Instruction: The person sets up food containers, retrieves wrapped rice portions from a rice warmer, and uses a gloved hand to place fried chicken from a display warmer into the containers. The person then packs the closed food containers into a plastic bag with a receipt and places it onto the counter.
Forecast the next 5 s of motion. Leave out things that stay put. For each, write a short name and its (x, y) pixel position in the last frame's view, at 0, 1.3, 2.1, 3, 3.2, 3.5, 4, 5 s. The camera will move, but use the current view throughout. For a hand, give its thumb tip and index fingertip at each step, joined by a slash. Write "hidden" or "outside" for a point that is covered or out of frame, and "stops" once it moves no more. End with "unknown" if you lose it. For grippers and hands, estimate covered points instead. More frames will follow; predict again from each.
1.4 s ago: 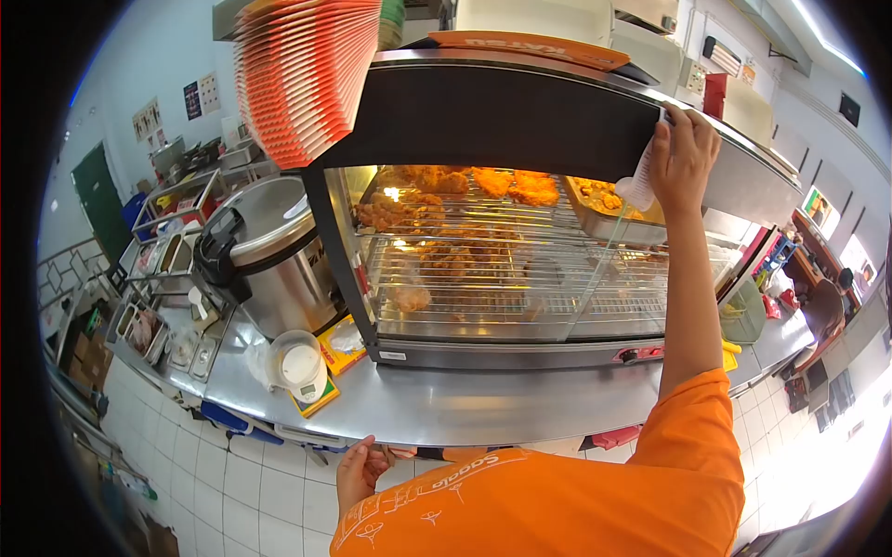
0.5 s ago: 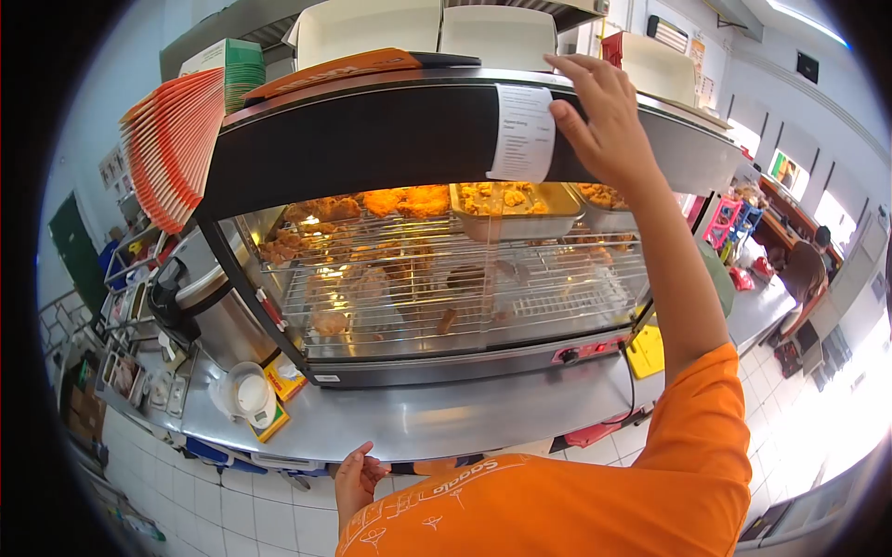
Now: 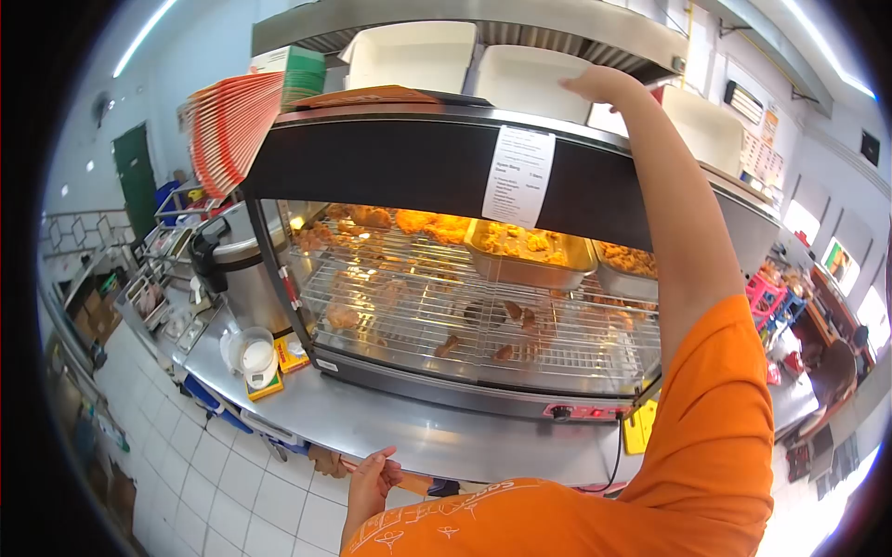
red and white takeaway box: (537, 84) (575, 85) (578, 67) (628, 113) (647, 115) (666, 125) (721, 154) (581, 418)
left hand: (377, 456)/(391, 450) (361, 100)/(363, 94) (377, 115)/(380, 92) (554, 116)/(551, 110) (575, 114)/(574, 111) (576, 113)/(576, 106) (672, 255)/(611, 83) (516, 435)/(512, 413)
right hand: (557, 79)/(576, 83) (615, 69)/(623, 75) (635, 70)/(634, 64) (634, 88)/(633, 96) (658, 72)/(650, 76) (697, 81)/(687, 76) (852, 171)/(855, 162) (644, 402)/(634, 402)

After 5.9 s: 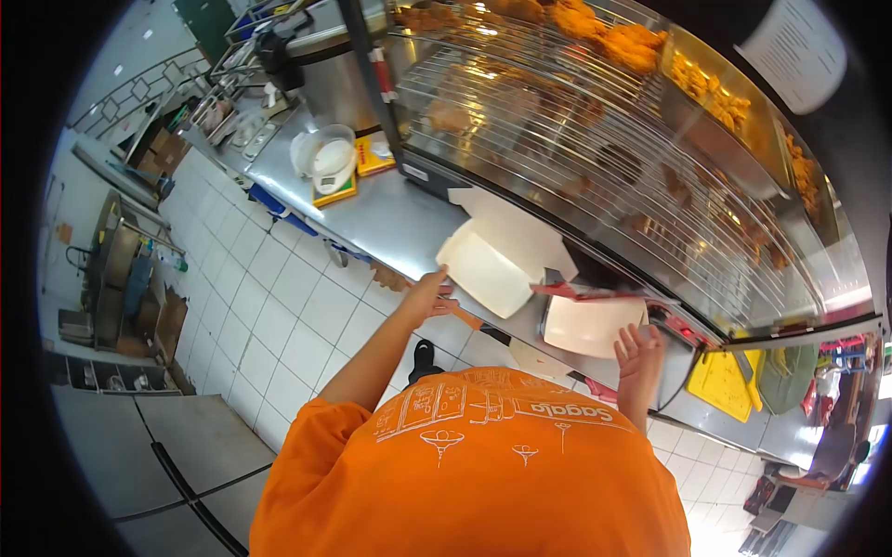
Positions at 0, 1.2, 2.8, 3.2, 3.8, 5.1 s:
red and white takeaway box: (495, 262) (490, 238) stops
red and white takeaway box: (594, 319) (576, 312) stops
rice warmer lid: (314, 25) (267, 9) hidden hidden outside (309, 37)
paper-wrapped rice portion: hidden hidden (349, 30) (349, 30) (344, 25) (480, 252)
paper-wrapped rice portion: hidden hidden (312, 52) (312, 52) (312, 52) (560, 323)
left hand: (444, 265)/(447, 278) (269, 63)/(250, 35) unknown
right hand: (643, 343)/(641, 327) (387, 161)/(394, 140) unknown

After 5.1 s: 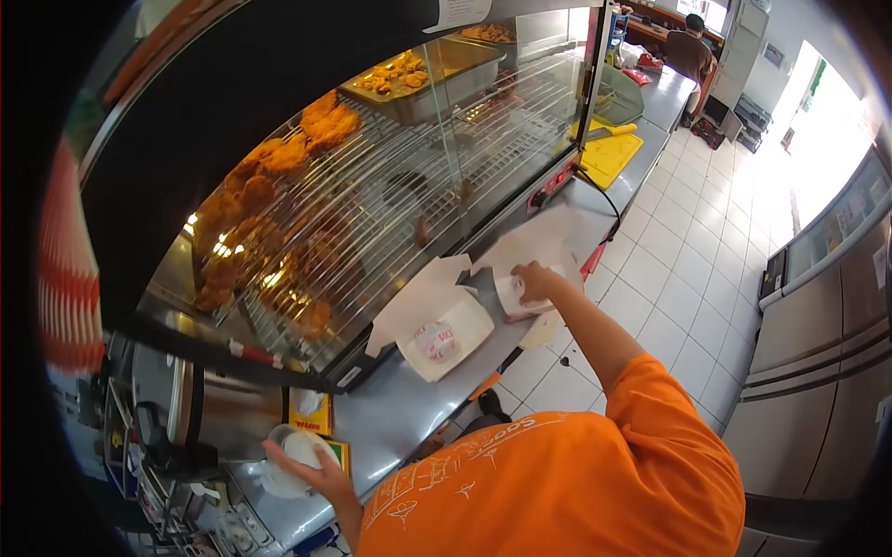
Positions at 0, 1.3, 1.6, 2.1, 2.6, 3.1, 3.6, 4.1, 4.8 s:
red and white takeaway box: (438, 329) (419, 339) (420, 342) (445, 328) stops
left hand: (311, 449)/(270, 441) (472, 338)/(457, 338) (467, 344)/(453, 347) (478, 338)/(467, 345) (603, 132)/(592, 127) (596, 160)/(592, 156) (583, 336)/(584, 341) (558, 467)/(557, 472) (581, 410)/(572, 403)
right hand: (523, 305)/(512, 271) (558, 241)/(565, 252) (598, 179)/(597, 199) (533, 118)/(533, 122) (632, 111)/(641, 117) (638, 149)/(637, 139) (548, 333)/(528, 327) (481, 444)/(412, 453) (511, 299)/(462, 307)

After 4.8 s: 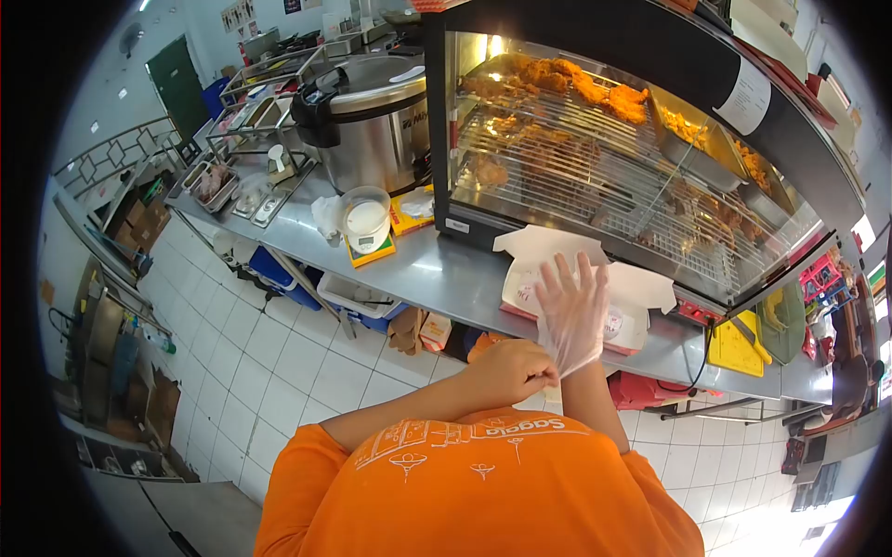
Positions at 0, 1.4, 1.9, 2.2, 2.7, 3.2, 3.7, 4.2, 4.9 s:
fried chicken piece: hidden hidden (545, 192) (542, 211) (569, 309) (555, 295) (557, 304) stops
left hand: (547, 385)/(550, 372) (377, 248)/(380, 234) (397, 244)/(405, 239) (422, 256)/(433, 251) (497, 286)/(492, 275) (498, 295)/(490, 288) (406, 287)/(408, 286) (381, 277)/(384, 277) (381, 277)/(384, 277)
right hand: (609, 270)/(578, 253) (520, 165)/(533, 148) (525, 177)/(530, 161) (523, 194)/(537, 178) (569, 270)/(564, 277) (534, 269)/(552, 276) (511, 165)/(521, 158) (477, 159)/(493, 148) (497, 159)/(501, 155)

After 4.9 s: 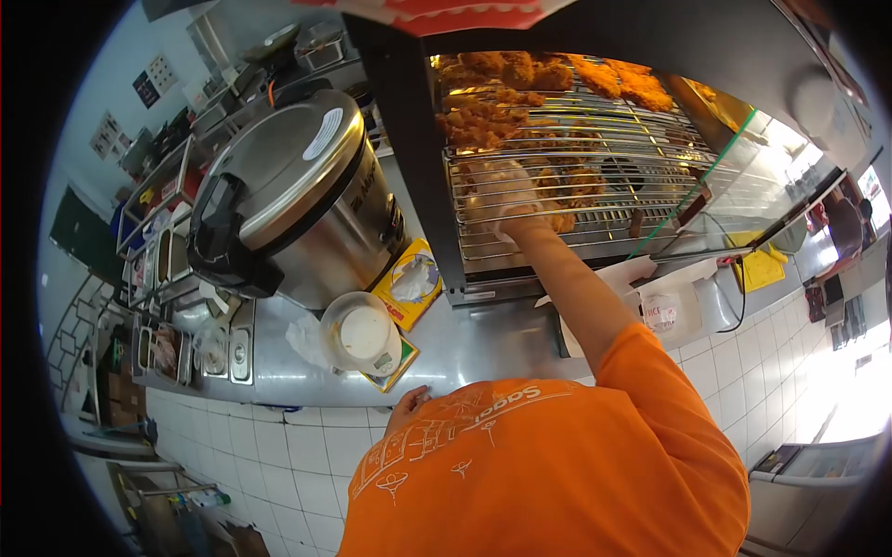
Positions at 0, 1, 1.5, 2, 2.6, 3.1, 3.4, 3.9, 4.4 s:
white paper receipt: (815, 100) (815, 100) (815, 100) (815, 100) (815, 100) (815, 100) (815, 100) (821, 118) (510, 370)
sliding glass door: (732, 188) (732, 188) (732, 188) (730, 218) (682, 194) (601, 175) (629, 169) stops
fried chicken piece: (485, 181) (636, 299) (689, 295) (686, 299) (685, 299) (682, 300) (676, 299) (684, 309) (684, 309)
left hand: (428, 396)/(426, 388) (461, 393)/(462, 385) (555, 352)/(550, 337) (711, 207)/(713, 152) (644, 198)/(644, 148) (483, 210)/(394, 216) (486, 208)/(407, 215) (830, 122)/(824, 78) (524, 345)/(512, 343)
right hand: (496, 200)/(495, 189) (634, 310)/(633, 293) (681, 298)/(680, 303) (691, 312)/(687, 304) (690, 308)/(687, 298) (690, 303)/(684, 297) (685, 308)/(680, 304) (705, 302)/(709, 294) (696, 316)/(692, 320)

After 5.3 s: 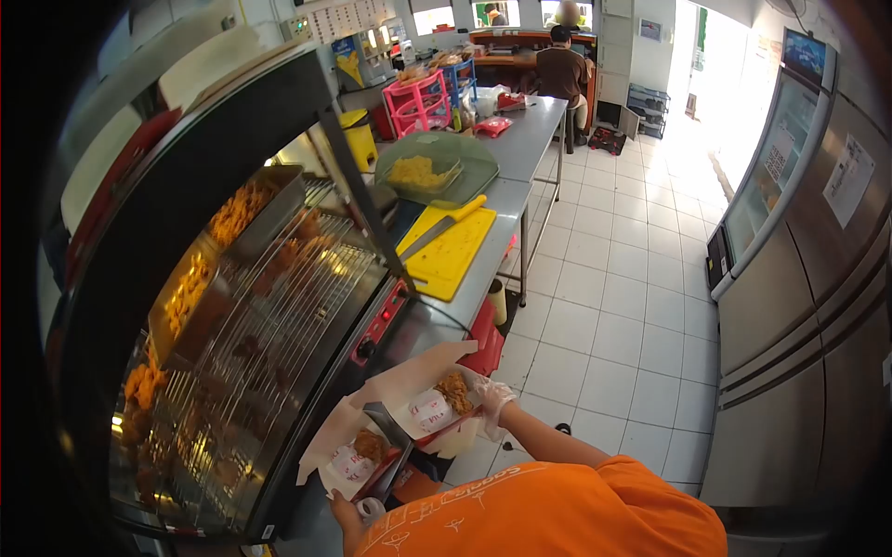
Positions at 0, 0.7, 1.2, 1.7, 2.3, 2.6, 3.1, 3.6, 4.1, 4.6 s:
white paper receipt: (371, 511) (473, 313) (529, 198) (514, 181) (545, 84) (556, 85) (540, 90) (504, 61) (472, 70) (454, 58)
red and white takeaway box: (353, 455) (526, 277) (539, 163) (499, 151) (505, 123) (505, 123) hidden hidden hidden hidden
red and white takeaway box: (433, 397) (593, 247) (593, 154) (535, 129) (520, 124) (520, 124) hidden hidden hidden hidden
paper-wrapped rice portion: (350, 465) (525, 278) (538, 155) (509, 146) hidden hidden hidden hidden hidden hidden
paper-wrapped rice portion: (429, 409) (592, 251) (589, 156) (540, 130) hidden hidden hidden hidden hidden hidden
fried chicken piece: (371, 446) (546, 269) (554, 156) (518, 140) hidden hidden hidden hidden hidden hidden
fried chicken piece: (456, 391) (609, 247) (607, 160) (549, 129) hidden hidden hidden hidden hidden hidden
left hand: (329, 488)/(337, 486) (501, 291)/(504, 297) (514, 163)/(519, 172) (501, 151)/(496, 164) (551, 66)/(548, 71) (558, 70)/(554, 74) (534, 80)/(532, 85) (508, 53)/(504, 56) (470, 66)/(467, 68) (456, 52)/(454, 53)
right hand: (480, 421)/(475, 386) (618, 238)/(609, 243) (613, 155)/(606, 161) (557, 135)/(552, 129) (599, 98)/(602, 105) (601, 90)/(603, 97) (547, 67)/(545, 73) (513, 59)/(512, 65) (487, 46)/(489, 51) (481, 45)/(483, 48)

